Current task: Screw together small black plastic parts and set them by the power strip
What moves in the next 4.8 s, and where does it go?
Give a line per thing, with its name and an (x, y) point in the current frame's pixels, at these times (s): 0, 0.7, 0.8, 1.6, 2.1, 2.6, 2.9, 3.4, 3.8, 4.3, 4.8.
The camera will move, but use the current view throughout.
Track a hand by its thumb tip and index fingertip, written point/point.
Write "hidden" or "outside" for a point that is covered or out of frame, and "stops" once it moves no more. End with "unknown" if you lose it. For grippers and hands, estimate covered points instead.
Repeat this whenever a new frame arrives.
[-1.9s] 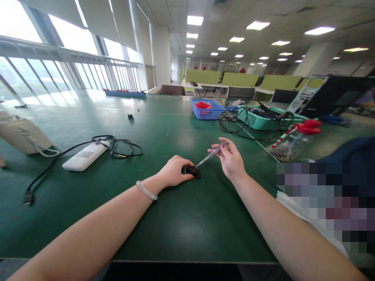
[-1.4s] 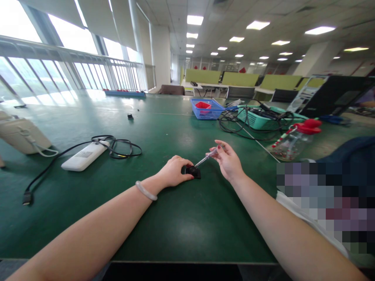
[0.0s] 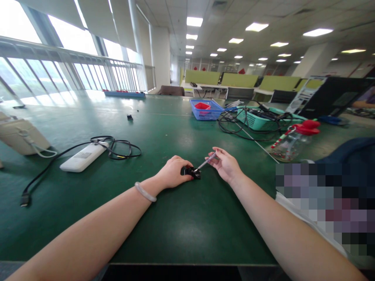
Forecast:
clear-handled screwdriver: (207, 161) (211, 157) (209, 158) (212, 155) (203, 158) (193, 165) (202, 157) (203, 157) (214, 150) (217, 154) (216, 157)
black plastic housing: (190, 171) (191, 168) (191, 168) (191, 168) (191, 168) (187, 169) (189, 168) (190, 168) (191, 168) (191, 168) (194, 178)
black plastic insert with metal terminals: (197, 174) (198, 183) stops
black plastic cover: (183, 171) (183, 169) (183, 169) (183, 169) (183, 169) (182, 169) (183, 168) (184, 168) (189, 158) hidden hidden
left hand: (193, 178)/(194, 169) (191, 174)/(193, 164) (190, 174)/(193, 164) (191, 175)/(193, 164) (191, 175)/(193, 164) (190, 175)/(191, 166) (191, 175)/(193, 164) (190, 173)/(194, 163) (185, 162)/(192, 153) (182, 163)/(184, 163) (202, 188)/(205, 175)
right hand: (215, 148)/(215, 149) (217, 146)/(218, 144) (212, 150)/(213, 146) (218, 145)/(220, 144) (203, 157)/(202, 147) (195, 168)/(188, 160) (200, 157)/(201, 148) (203, 157)/(203, 147) (218, 149)/(224, 139) (223, 147)/(229, 141) (221, 149)/(225, 144)

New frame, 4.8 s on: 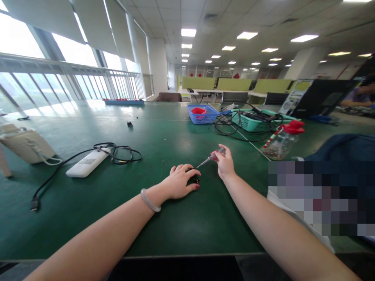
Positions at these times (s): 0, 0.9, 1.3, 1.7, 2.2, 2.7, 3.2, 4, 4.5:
black plastic housing: (192, 178) (97, 192) (89, 190) stops
black plastic insert with metal terminals: (197, 181) (115, 182) (75, 182) (79, 185) (78, 183) (81, 183) (81, 187) (81, 189) hidden
left hand: (198, 186)/(201, 175) (93, 195)/(101, 190) (67, 186)/(71, 178) (78, 189)/(82, 176) (81, 186)/(82, 176) (83, 183)/(85, 171) (82, 190)/(91, 178) (78, 190)/(82, 182) unknown

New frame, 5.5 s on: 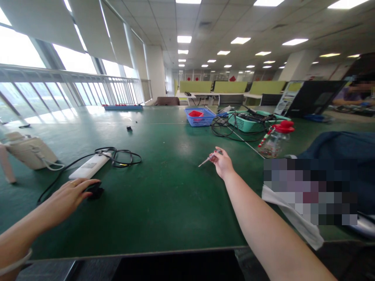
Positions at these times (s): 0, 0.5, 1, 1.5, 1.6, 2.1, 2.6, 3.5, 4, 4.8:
clear-handled screwdriver: (210, 158) (210, 158) (210, 158) (206, 159) (206, 157) (202, 154) (201, 154) (204, 155) stops
black plastic housing: (96, 191) (99, 189) (98, 192) (173, 173) (184, 171) (188, 170) stops
black plastic cover: (93, 187) (94, 189) (92, 192) (168, 173) (171, 172) (185, 170) stops
left hand: (91, 188)/(100, 181) (97, 190)/(106, 183) (97, 194)/(105, 185) (173, 178)/(177, 169) (185, 176)/(188, 169) (191, 176)/(191, 160) (191, 175)/(192, 166) stops
right hand: (214, 151)/(217, 148) (213, 151)/(217, 148) (213, 152)/(217, 148) (209, 150)/(213, 146) (210, 149)/(214, 145) (203, 150)/(207, 142) (202, 152)/(204, 142) (207, 147)/(211, 142) (208, 149)/(211, 143) (205, 151)/(209, 147)

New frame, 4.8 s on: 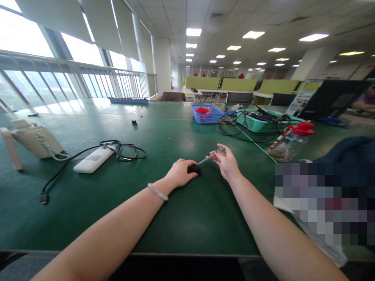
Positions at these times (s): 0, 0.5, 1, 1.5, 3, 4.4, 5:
clear-handled screwdriver: (211, 156) (209, 157) (209, 159) (216, 157) (203, 157) (203, 158) (223, 157)
black plastic cover: (189, 169) (189, 169) (189, 169) (189, 169) (189, 169) (189, 169) (182, 167)
left hand: (196, 175)/(198, 166) (197, 175)/(197, 166) (197, 174)/(198, 165) (195, 174)/(197, 164) (195, 177)/(196, 165) (195, 174)/(197, 164) (179, 167)/(184, 162)
right hand: (214, 150)/(218, 146) (213, 150)/(216, 148) (213, 152)/(215, 150) (218, 147)/(221, 139) (201, 157)/(200, 149) (201, 158)/(201, 151) (225, 147)/(228, 142)

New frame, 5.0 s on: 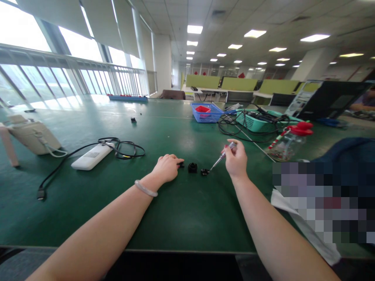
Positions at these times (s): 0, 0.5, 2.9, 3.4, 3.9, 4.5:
black plastic housing: (192, 167) (195, 171) hidden (77, 191) (73, 193) (80, 193)
black plastic cover: (181, 165) (172, 166) hidden hidden (56, 195) (79, 182)
left hand: (178, 165)/(184, 160) (202, 178)/(204, 160) unknown

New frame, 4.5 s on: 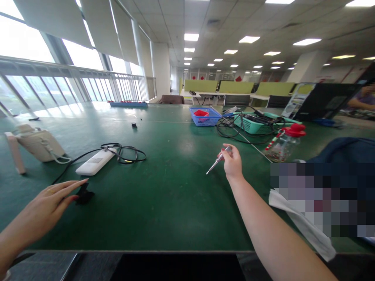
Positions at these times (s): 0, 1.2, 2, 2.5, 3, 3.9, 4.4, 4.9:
clear-handled screwdriver: (219, 160) (213, 157) (208, 156) (209, 159) (208, 162) (207, 156) (207, 158) (196, 163)
black plastic housing: (84, 197) (195, 170) (191, 171) stops
black plastic insert with metal terminals: hidden hidden (196, 173) (197, 173) (197, 173) (196, 188) stops
black plastic cover: (83, 187) hidden (185, 170) stops
left hand: (74, 194)/(85, 180) (199, 178)/(199, 169) (193, 175)/(195, 167) stops
right hand: (221, 148)/(223, 145) (218, 148)/(222, 144) (212, 150)/(214, 145) (212, 151)/(215, 152) (214, 156)/(216, 154) (206, 153)/(209, 149) (206, 154)/(207, 148) (193, 164)/(190, 158)

